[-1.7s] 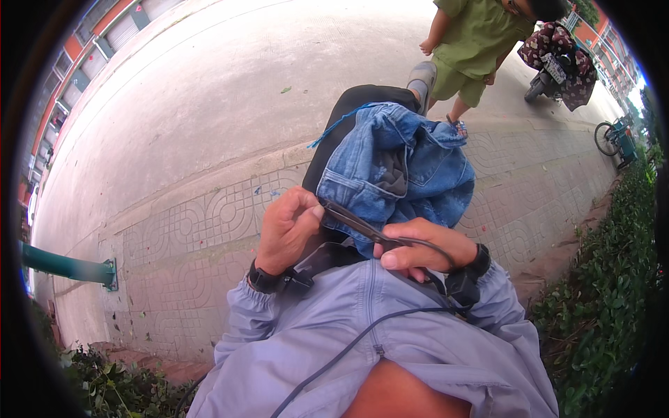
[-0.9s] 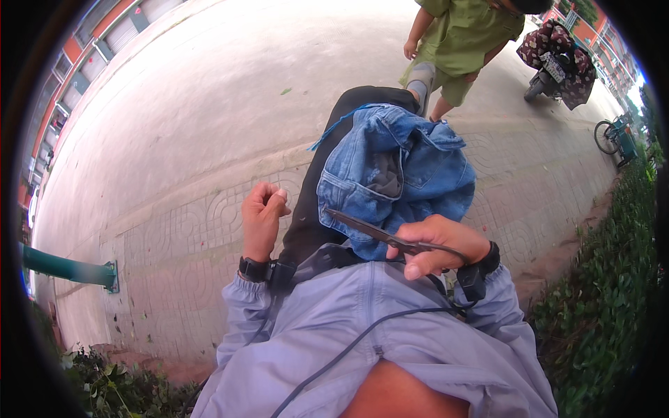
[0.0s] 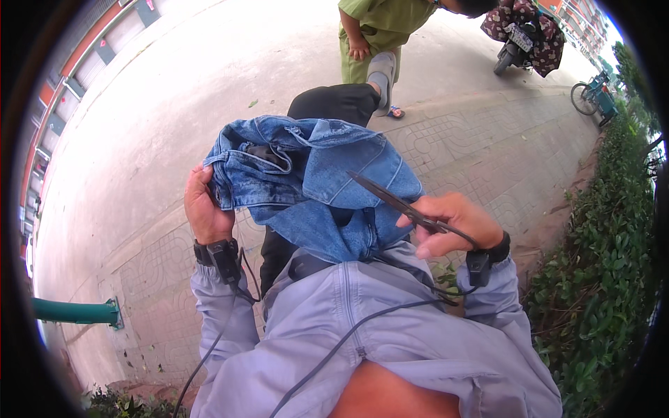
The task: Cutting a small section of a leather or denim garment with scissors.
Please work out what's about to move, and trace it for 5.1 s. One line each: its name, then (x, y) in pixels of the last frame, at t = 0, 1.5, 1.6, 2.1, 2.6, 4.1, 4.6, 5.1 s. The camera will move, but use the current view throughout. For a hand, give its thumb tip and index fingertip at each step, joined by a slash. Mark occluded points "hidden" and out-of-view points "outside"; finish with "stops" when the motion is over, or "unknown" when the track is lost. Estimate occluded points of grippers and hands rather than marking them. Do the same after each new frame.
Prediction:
blue denim jeans: (319, 186) (331, 186) (332, 186) (334, 194) (341, 203) (331, 218) (329, 217) (323, 189)
dark metal scissors: (410, 212) (406, 199) (413, 197) (436, 177) (416, 173) (395, 194) (405, 193) (421, 174)
left hand: (210, 168)/(213, 161) (303, 138)/(302, 120) (307, 142)/(305, 129) (305, 169)/(303, 161) (292, 189)/(302, 183) (293, 234)/(297, 218) (288, 222)/(290, 208) (275, 103)/(273, 95)
right hand: (419, 259)/(403, 226) (406, 238)/(398, 210) (414, 237)/(404, 210) (425, 210)/(418, 187) (403, 205)/(406, 179) (385, 226)/(385, 202) (391, 218)/(392, 196) (402, 205)/(404, 178)

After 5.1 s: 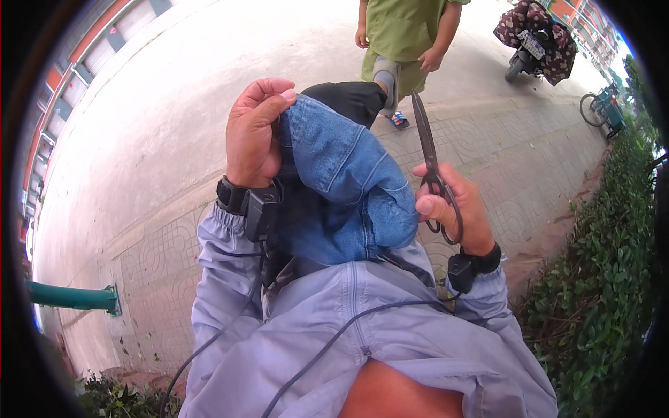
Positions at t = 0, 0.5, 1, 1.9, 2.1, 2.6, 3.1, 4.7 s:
blue denim jeans: (334, 183) (347, 167) (347, 152) (340, 169) (340, 168) (340, 165) (327, 170) (331, 159)
dark metal scissors: (433, 173) (430, 145) (444, 149) (429, 151) (429, 143) (428, 146) (377, 162) (406, 163)
left hand: (289, 93)/(288, 85) (301, 70)/(300, 63) (344, 186)/(344, 173) (298, 185)/(304, 195) (299, 196)/(302, 204) (336, 243)/(330, 232) (326, 210)/(323, 216) (275, 161)/(278, 163)
right hand: (414, 203)/(415, 176) (415, 168)/(414, 149) (429, 160)/(425, 146) (411, 167)/(408, 152) (413, 157)/(409, 144) (414, 150)/(411, 139) (366, 194)/(367, 168) (389, 175)/(393, 165)

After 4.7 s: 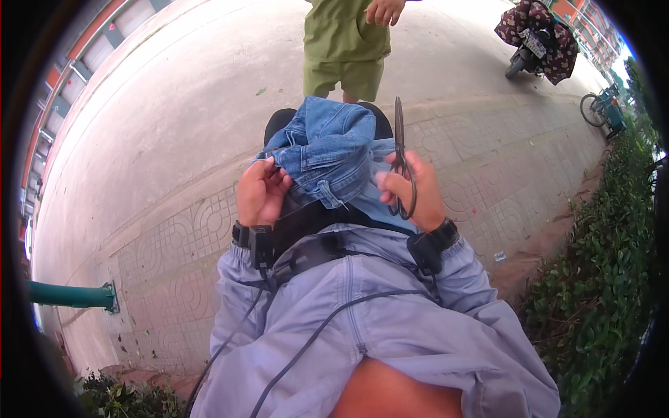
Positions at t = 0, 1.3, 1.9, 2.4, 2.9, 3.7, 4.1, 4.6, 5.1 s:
blue denim jeans: (324, 155) (318, 158) (317, 158) (315, 160) (318, 160) (316, 160) (309, 162) (302, 170) (294, 174)
dark metal scissors: (400, 159) (411, 158) (411, 157) (411, 157) (411, 162) (409, 167) (406, 167) (414, 163) (376, 155)
left hand: (268, 158)/(271, 160) (245, 192)/(253, 192) (265, 208)/(263, 214) (269, 210)/(267, 214) (242, 214)/(240, 210) (250, 209)/(252, 206) (238, 194)/(244, 188) (207, 199)/(208, 187) (219, 205)/(220, 199)
right hand: (383, 171)/(388, 162) (396, 155)/(398, 148) (398, 155)/(399, 149) (398, 156)/(397, 149) (399, 160)/(398, 153) (399, 167)/(396, 160) (395, 167)/(393, 159) (406, 163)/(399, 154) (357, 169)/(361, 153)

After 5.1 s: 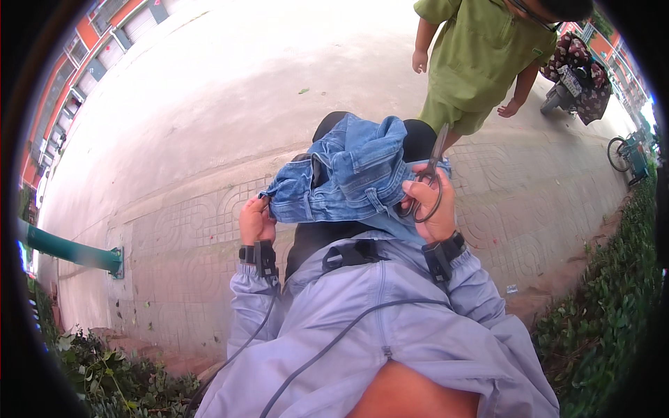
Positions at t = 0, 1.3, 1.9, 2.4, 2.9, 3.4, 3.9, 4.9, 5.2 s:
blue denim jeans: (345, 176) (361, 157) (355, 153) (360, 151) (357, 152) (349, 157) (349, 166) (355, 168) (352, 171)
dark metal scissors: (430, 172) (419, 177) (437, 185) (433, 184) (437, 193) (425, 175) (408, 159) (406, 152) (397, 158)
left hand: (259, 191)/(261, 186) (319, 172)/(341, 154) (318, 159)/(340, 144) (326, 167)/(345, 167) (331, 168)/(350, 161) (345, 186)/(364, 181) (372, 195)/(382, 191) (385, 206)/(390, 208) (379, 209)/(385, 211)
right hand: (411, 183)/(415, 168) (405, 185)/(403, 172) (420, 210)/(421, 186) (412, 206)/(411, 190) (420, 218)/(423, 190) (406, 208)/(414, 168) (388, 193)/(398, 159) (393, 187)/(405, 157) (383, 196)/(390, 168)

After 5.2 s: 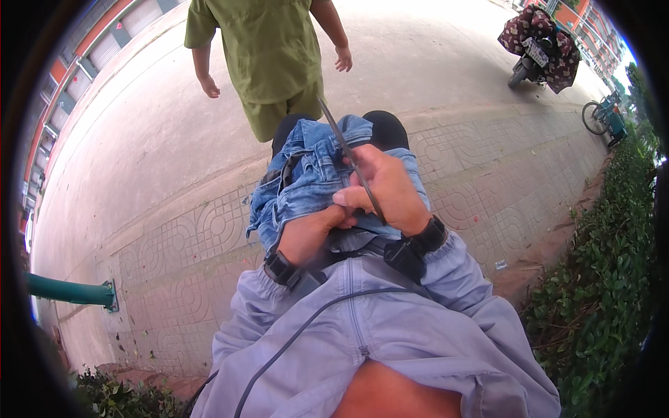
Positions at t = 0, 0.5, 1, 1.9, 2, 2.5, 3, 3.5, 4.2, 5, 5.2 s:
blue denim jeans: (308, 176) (310, 168) (311, 167) (315, 170) (320, 162) (311, 165) (318, 169) (317, 176) (321, 175) stops
dark metal scissors: (350, 156) (371, 151) (374, 154) (383, 146) (382, 145) (382, 162) (380, 166) (369, 168) (403, 210) (399, 215) (399, 215)
left hand: (343, 209)/(350, 209) (332, 195)/(345, 187) (328, 195)/(337, 177) (336, 270)/(356, 259) (327, 231)/(338, 210) (353, 205)/(364, 179) (352, 216)/(361, 204) (349, 215)/(350, 210) (351, 202)/(350, 194) (353, 204)/(355, 193) (355, 202)/(355, 193)
right hand: (340, 196)/(345, 167) (357, 186)/(360, 157) (356, 183)/(361, 161) (368, 182)/(364, 153) (371, 184)/(363, 155) (380, 203)/(367, 169) (380, 207)/(365, 176) (371, 208)/(358, 184) (411, 233)/(407, 203) (407, 224)/(405, 206) (410, 224)/(406, 203)

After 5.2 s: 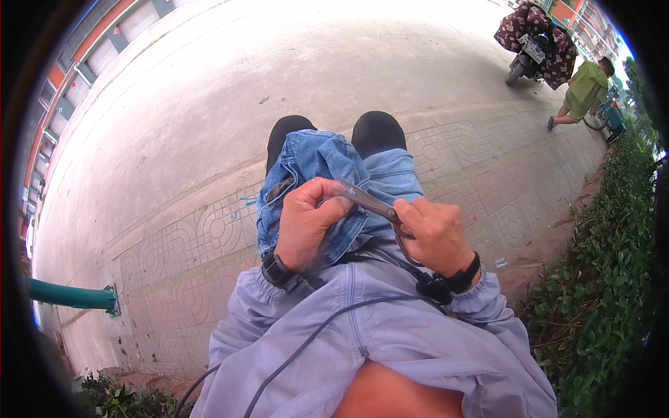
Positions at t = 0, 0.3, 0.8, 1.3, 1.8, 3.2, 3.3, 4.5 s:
dark metal scissors: (392, 215) (391, 214) (458, 176) (444, 185) (376, 176) (380, 172) (380, 171) (374, 182)
right hand: (403, 223)/(399, 203) (403, 222)/(398, 203) (437, 191)/(435, 173) (428, 202)/(430, 187) (370, 210)/(371, 169) (375, 208)/(367, 175) (376, 208)/(368, 175) (379, 206)/(376, 173)

